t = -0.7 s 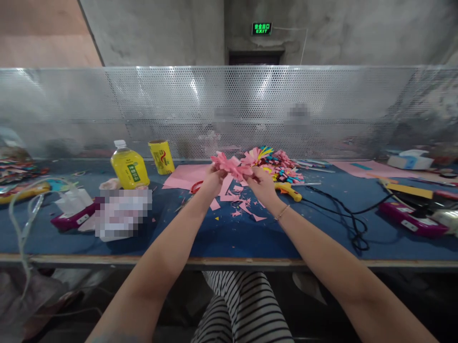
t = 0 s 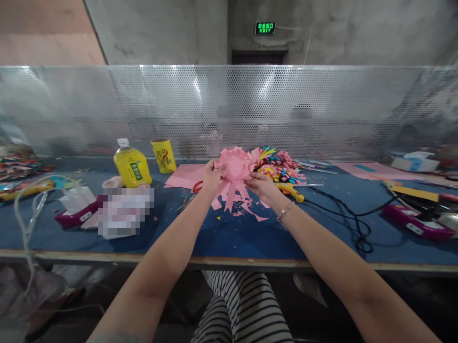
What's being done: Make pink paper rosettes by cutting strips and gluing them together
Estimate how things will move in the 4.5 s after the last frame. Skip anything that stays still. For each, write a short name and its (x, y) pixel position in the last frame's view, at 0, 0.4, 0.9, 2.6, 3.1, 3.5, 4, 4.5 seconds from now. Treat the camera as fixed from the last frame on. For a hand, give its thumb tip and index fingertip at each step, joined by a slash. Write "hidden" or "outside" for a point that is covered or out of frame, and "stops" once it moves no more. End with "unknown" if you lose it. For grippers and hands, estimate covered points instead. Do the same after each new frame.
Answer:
pink paper rosette with tails: (235, 165) (235, 164) (234, 164) (253, 169) (257, 165) (272, 160) (242, 201) (244, 204)
red and yellow scissors: (198, 188) (198, 188) (198, 188) (213, 188) (207, 178) (208, 182) (198, 183) (198, 183)
left hand: (227, 165)/(223, 164) (227, 165)/(220, 163) (228, 165)/(221, 164) (213, 192)/(215, 189) (205, 182)/(208, 177) (206, 184)/(208, 181) (221, 203)/(212, 203) (213, 200)/(212, 199)
right hand: (246, 181)/(249, 175) (250, 176)/(252, 172) (248, 178)/(250, 174) (265, 171)/(267, 170) (268, 169)/(270, 168) (272, 166)/(261, 165) (254, 190)/(247, 183) (253, 185)/(247, 180)

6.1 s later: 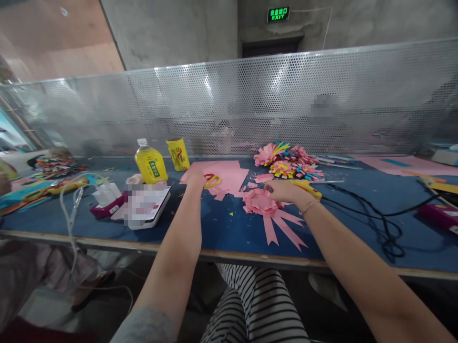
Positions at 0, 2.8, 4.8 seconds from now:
right hand: (273, 194)/(265, 192) (269, 185)/(269, 188) (262, 182)/(263, 183)

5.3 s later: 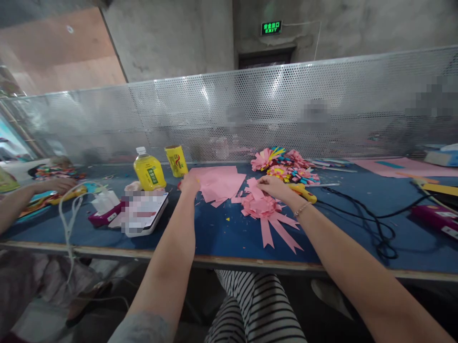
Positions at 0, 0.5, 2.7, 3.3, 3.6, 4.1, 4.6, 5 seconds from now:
yellow hot glue gun: (302, 192) (302, 192) (280, 165) (266, 165) (265, 167) stops
short flat pink paper strip: (255, 188) (249, 195) (233, 210) stops
left hand: (202, 181)/(196, 176) (211, 190)/(208, 187) (225, 174)/(227, 176) (240, 179)/(235, 176) (237, 177)/(234, 177) (231, 172)/(228, 174) stops
right hand: (258, 186)/(258, 188) (251, 192)/(249, 186) (280, 176)/(279, 172) (266, 179)/(272, 170) (268, 179)/(272, 171) stops

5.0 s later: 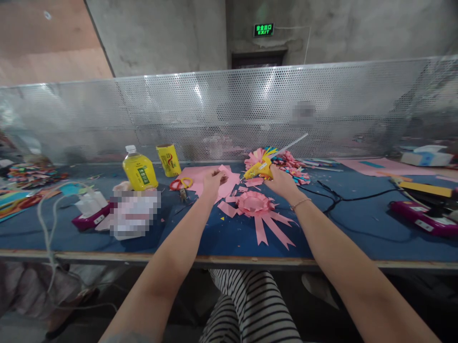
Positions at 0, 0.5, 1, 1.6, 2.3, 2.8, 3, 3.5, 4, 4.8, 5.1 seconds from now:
yellow hot glue gun: (259, 170) (262, 169) (272, 182) (286, 188) stops
pink paper strip for a loop: (230, 177) (231, 179) (239, 180) (241, 178) (246, 174) (247, 174) (248, 174) stops
left hand: (226, 172)/(222, 174) (227, 174)/(224, 174) (236, 177)/(232, 177) (242, 180)/(239, 179) (245, 176)/(244, 175) (247, 176)/(245, 177) (247, 176)/(245, 177) (246, 175)/(243, 176) (251, 179)/(246, 181) stops
right hand: (265, 179)/(268, 170) (264, 180)/(269, 170) (265, 181)/(267, 171) (246, 183)/(245, 183) (247, 178)/(251, 182) (247, 178)/(255, 179) (247, 177)/(252, 176) (246, 178)/(254, 180) (248, 177)/(255, 179) stops

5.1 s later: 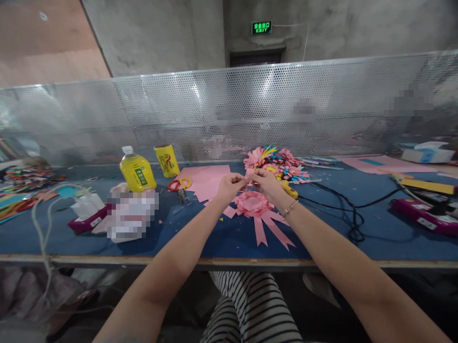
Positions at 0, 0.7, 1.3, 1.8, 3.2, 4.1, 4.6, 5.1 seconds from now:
yellow hot glue gun: (286, 188) (286, 188) (279, 178) (274, 171) (262, 162) (262, 162) (263, 163) (275, 187)
pink paper strip for a loop: (249, 175) (249, 178) (242, 174) (243, 176) (240, 175) (239, 175) (239, 173) (243, 173)
left hand: (251, 180)/(246, 182) (251, 181)/(246, 183) (244, 179)/(241, 181) (245, 182)/(240, 185) (242, 180)/(240, 182) (240, 178)/(239, 180) (241, 178)/(239, 180) (244, 179)/(240, 181)

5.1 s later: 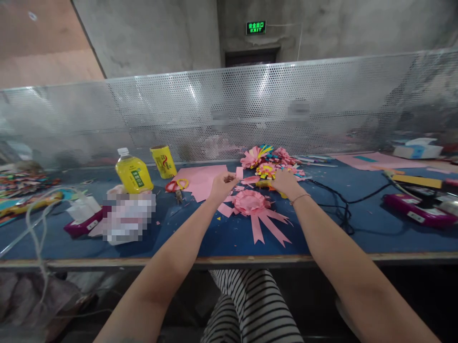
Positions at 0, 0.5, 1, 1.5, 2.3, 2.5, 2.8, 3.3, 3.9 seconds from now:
pink paper rosette with tails: (250, 202) (250, 202) (250, 202) (250, 202) (250, 202) (250, 202) (250, 201) (250, 196) (216, 174)
pink paper strip for a loop: (239, 172) (241, 173) (242, 172) (241, 172) (247, 170) (251, 170) (249, 173) (254, 168) (237, 183)
left hand: (240, 179)/(237, 181) (242, 179)/(237, 180) (242, 181)/(241, 180) (241, 179)/(240, 180) (235, 177)/(235, 178) (243, 193)/(238, 194) (244, 199)/(239, 199) (240, 192)/(239, 189) (212, 172)/(205, 173)
right hand: (268, 182)/(268, 180) (240, 179)/(241, 179) (243, 176)/(246, 173) (243, 176)/(248, 174) (247, 171)/(252, 174) (252, 170)/(256, 171) (250, 174)/(254, 175) (255, 171)/(260, 172) (239, 184)/(243, 181)

